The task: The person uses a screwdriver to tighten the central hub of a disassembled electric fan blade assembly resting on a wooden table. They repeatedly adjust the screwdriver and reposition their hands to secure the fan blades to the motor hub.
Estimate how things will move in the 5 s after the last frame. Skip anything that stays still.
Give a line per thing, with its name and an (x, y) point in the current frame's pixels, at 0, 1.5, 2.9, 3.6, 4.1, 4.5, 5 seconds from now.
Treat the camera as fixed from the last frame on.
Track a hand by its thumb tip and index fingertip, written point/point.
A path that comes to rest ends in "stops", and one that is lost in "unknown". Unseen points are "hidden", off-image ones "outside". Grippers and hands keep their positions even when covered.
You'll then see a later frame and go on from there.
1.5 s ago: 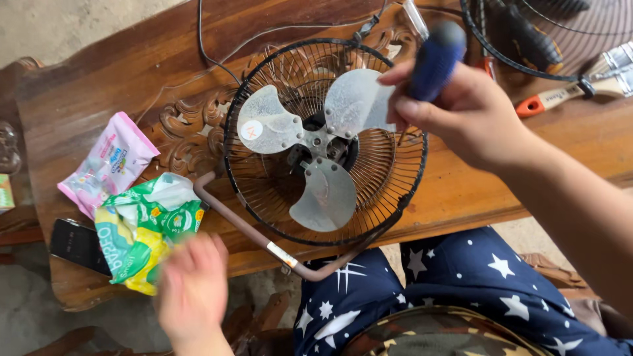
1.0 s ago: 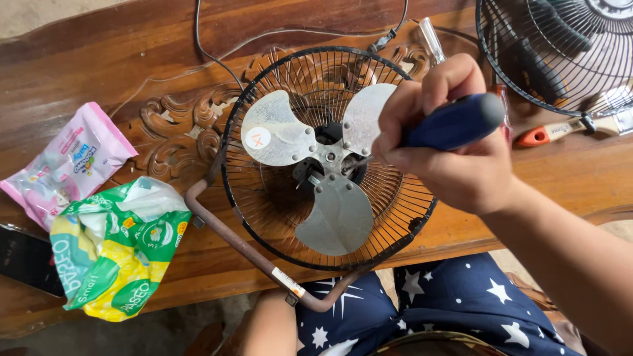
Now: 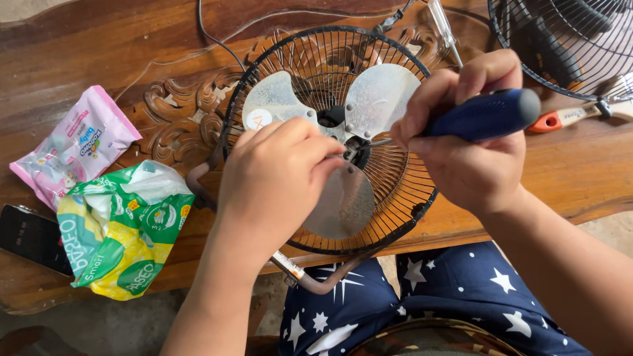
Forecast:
blue-handled screwdriver: (455, 122) (436, 100) (449, 109) (443, 87) (442, 92) (442, 83) (448, 85)
electric fan with exposed metal blades and stand: (334, 141) (347, 134) (331, 150) (342, 135) (340, 139) (342, 132) (349, 139)
left hand: (339, 162)/(334, 154) (276, 98)/(236, 74) (248, 118)/(220, 76) (222, 182)/(171, 132) (238, 200)/(149, 131) (241, 208)/(95, 155) (299, 230)/(199, 203)
right hand: (418, 146)/(471, 90) (410, 101)/(422, 82) (406, 122)/(423, 92) (419, 89)/(423, 70) (426, 81)/(428, 62) (424, 79)/(428, 65) (434, 76)/(439, 61)

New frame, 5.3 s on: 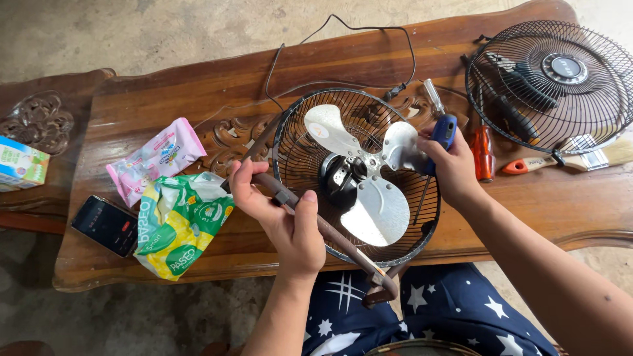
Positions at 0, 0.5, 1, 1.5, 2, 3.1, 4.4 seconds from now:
blue-handled screwdriver: (436, 148) (444, 148) (445, 149) (441, 145) (439, 141) (385, 129) (389, 120)
electric fan with exposed metal blades and stand: (358, 172) (366, 169) (368, 169) (358, 168) (349, 160) (343, 160) (362, 170)
left hand: (310, 197)/(255, 162) (346, 201)/(292, 165) (348, 205)/(294, 169) (310, 196)/(260, 163) (274, 185)/(238, 152) (269, 174)/(255, 150) (406, 131)/(391, 109)
right hand: (421, 141)/(426, 133) (432, 140)/(435, 131) (432, 142)/(434, 133) (428, 140)/(431, 131) (416, 136)/(428, 128) (368, 139)/(380, 120) (372, 139)/(377, 118)

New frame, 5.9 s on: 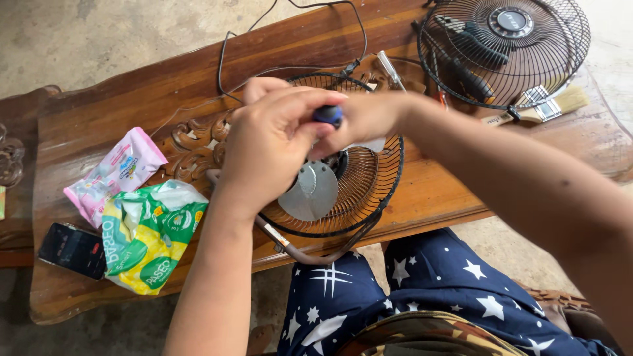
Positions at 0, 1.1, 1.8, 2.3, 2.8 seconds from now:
left hand: (331, 133)/(335, 98) (367, 90)/(369, 104) (334, 76)/(337, 103) (363, 96)/(356, 127) (347, 136)/(323, 171)
right hand: (315, 160)/(297, 132) (318, 145)/(311, 138) (298, 163)/(292, 155) (310, 156)/(299, 130) (306, 186)/(298, 173)

